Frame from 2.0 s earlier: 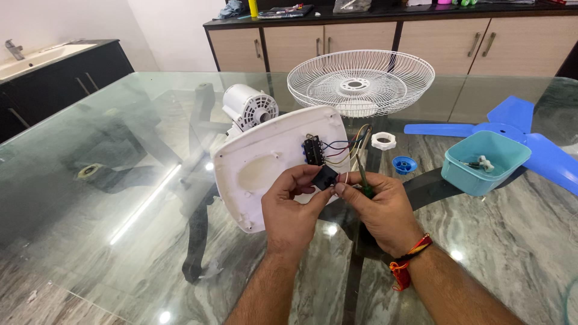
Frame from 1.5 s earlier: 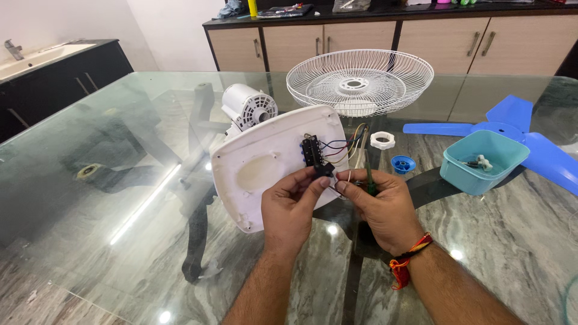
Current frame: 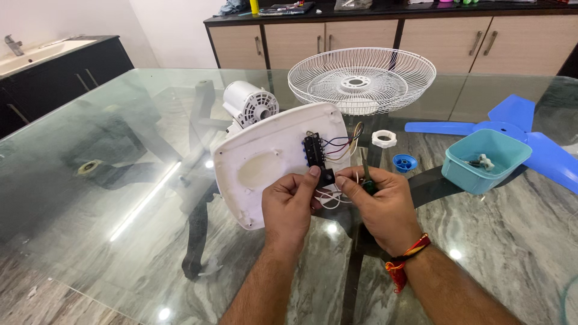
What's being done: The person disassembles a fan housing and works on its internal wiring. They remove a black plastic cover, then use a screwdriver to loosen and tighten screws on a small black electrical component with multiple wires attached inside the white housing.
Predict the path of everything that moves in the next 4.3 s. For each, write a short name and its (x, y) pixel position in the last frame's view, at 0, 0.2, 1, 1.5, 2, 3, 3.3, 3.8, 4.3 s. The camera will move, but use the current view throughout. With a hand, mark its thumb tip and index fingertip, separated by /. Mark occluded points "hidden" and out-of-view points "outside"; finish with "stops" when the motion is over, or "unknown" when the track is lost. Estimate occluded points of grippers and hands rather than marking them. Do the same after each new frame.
left hand: (315, 170)/(320, 186) (312, 170)/(320, 183) (332, 184)/(319, 171) (331, 185)/(323, 176) (332, 188)/(330, 180) (327, 183)/(318, 169) (317, 180)/(319, 167) (316, 181)/(318, 179) (327, 186)/(325, 174)

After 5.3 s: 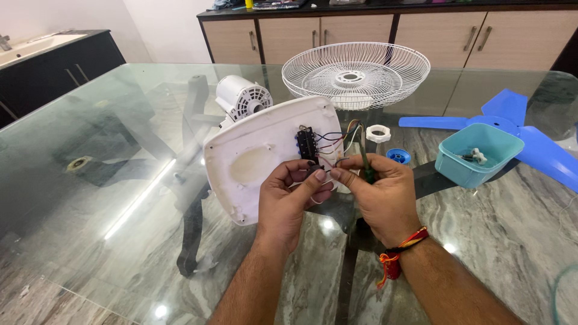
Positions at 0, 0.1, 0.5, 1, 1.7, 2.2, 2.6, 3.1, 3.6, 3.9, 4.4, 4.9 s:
green-handled screwdriver: (367, 168) (368, 166) (360, 169) (362, 167) (361, 164) (360, 169) (366, 168) (365, 164) (370, 163) (366, 165) (364, 167) (353, 180)
small black box capacitor: (315, 170) (318, 169) (318, 167) (323, 172) (322, 172) (325, 176) (322, 178) (320, 171) (316, 172) (316, 171) (313, 179) (304, 177)
left hand: (317, 173)/(314, 165) (321, 177)/(315, 164) (320, 176)/(316, 160) (327, 183)/(323, 161) (328, 184)/(323, 163) (330, 189)/(326, 170) (332, 185)/(325, 168) (317, 174)/(321, 161) (315, 171)/(319, 164) (316, 171)/(318, 164) (329, 179)/(325, 164) (317, 169)/(319, 164)
right hand: (337, 173)/(340, 165) (337, 169)/(342, 163) (339, 171)/(336, 168) (341, 165)/(333, 165) (342, 164)/(336, 169) (338, 170)/(338, 170) (337, 173)/(339, 165) (339, 164)/(339, 157) (339, 173)/(340, 149) (343, 173)/(337, 153) (334, 174)/(333, 166) (333, 182)/(322, 178)

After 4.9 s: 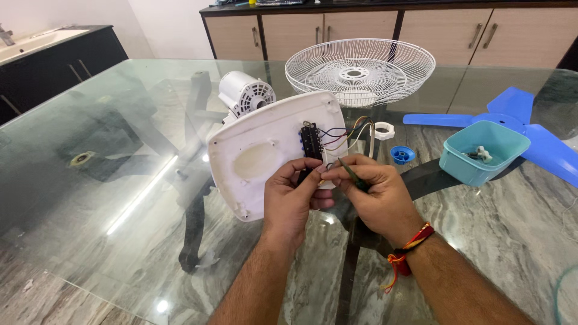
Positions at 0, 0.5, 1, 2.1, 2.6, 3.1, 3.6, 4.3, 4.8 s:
green-handled screwdriver: (355, 179) (360, 176) (366, 167) (361, 187) (362, 169) (372, 175) (366, 162) (331, 173) (320, 180)
small black box capacitor: (306, 176) (316, 163) (322, 166) (311, 168) (320, 177) (292, 173) (251, 163) (245, 166) (247, 161)
white-sleeved bundle of colored wires: (362, 130) (360, 132) (357, 131) (356, 129) (361, 130) (360, 140) (325, 156) (302, 164) (347, 150)
left hand: (319, 168)/(321, 163) (306, 173)/(313, 144) (323, 178)/(313, 151) (323, 179)/(315, 147) (329, 189)/(325, 146) (311, 168)/(309, 159) (256, 160)/(256, 154) (252, 189)/(229, 162) (251, 175)/(230, 172)
right hand: (335, 181)/(324, 177) (340, 176)/(331, 157) (344, 168)/(338, 155) (336, 184)/(331, 178) (335, 176)/(330, 169) (340, 177)/(345, 155) (341, 162)/(344, 159) (313, 172)/(325, 176) (311, 181)/(311, 169)

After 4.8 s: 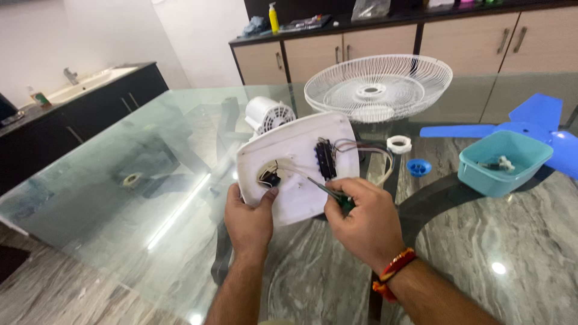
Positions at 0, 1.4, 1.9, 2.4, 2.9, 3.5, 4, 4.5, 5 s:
white fan base with motor housing: (297, 168) (313, 172) (315, 175) (325, 167) (320, 167) (321, 168) (322, 171) (314, 167) (315, 175)
green-handled screwdriver: (336, 195) (291, 176) (324, 184) (336, 171) (320, 175) (313, 177) (306, 173) (320, 189) (329, 128)
small black box capacitor: (270, 179) (285, 162) (290, 160) (289, 156) (285, 159) (286, 157) (286, 159) (279, 158) (287, 161)
white-sleeved bundle of colored wires: (361, 167) (347, 158) hidden hidden hidden hidden hidden (305, 176) (304, 156)
left hand: (274, 191)/(255, 189) (275, 173)/(269, 174) (288, 180)/(273, 178) (289, 168)/(279, 149) (291, 166)/(276, 163) (291, 164)/(278, 162) (290, 164)/(276, 167) (286, 172)/(270, 170) (297, 173)/(282, 174)
right hand: (328, 197)/(328, 185) (291, 190)/(292, 174) (323, 194)/(311, 188) (330, 179)/(335, 169) (316, 178)/(324, 179) (312, 183)/(324, 187) (308, 179)/(317, 188) (326, 193)/(324, 185) (324, 135)/(313, 133)

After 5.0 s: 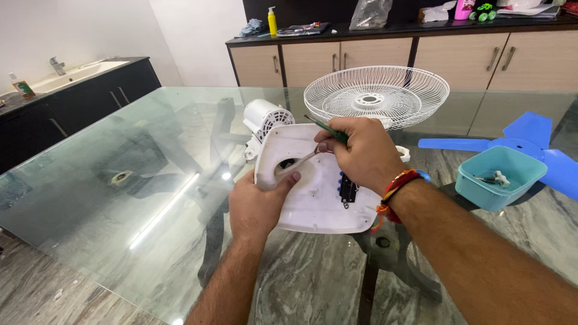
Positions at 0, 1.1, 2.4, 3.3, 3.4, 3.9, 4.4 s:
white fan base with motor housing: (315, 179) (321, 176) (306, 172) (314, 160) (318, 155) stops
green-handled screwdriver: (331, 132) (316, 181) (380, 197) (361, 206) (361, 203) (355, 209) (352, 208)
white-sleeved bundle of colored wires: (305, 159) (308, 156) (297, 172) (321, 148) (328, 141) (336, 141) (335, 141)
left hand: (297, 176)/(280, 177) (287, 163)/(279, 177) (279, 185)/(249, 173) (299, 194)/(286, 175) (322, 204)/(310, 181) (317, 197)/(305, 172) (312, 198)/(306, 177)
right hand: (326, 139)/(315, 137) (327, 180)/(322, 169) (376, 200)/(377, 192) (360, 212)/(355, 202) (360, 211)/(354, 202) (350, 215)/(346, 204) (345, 210)/(347, 201)

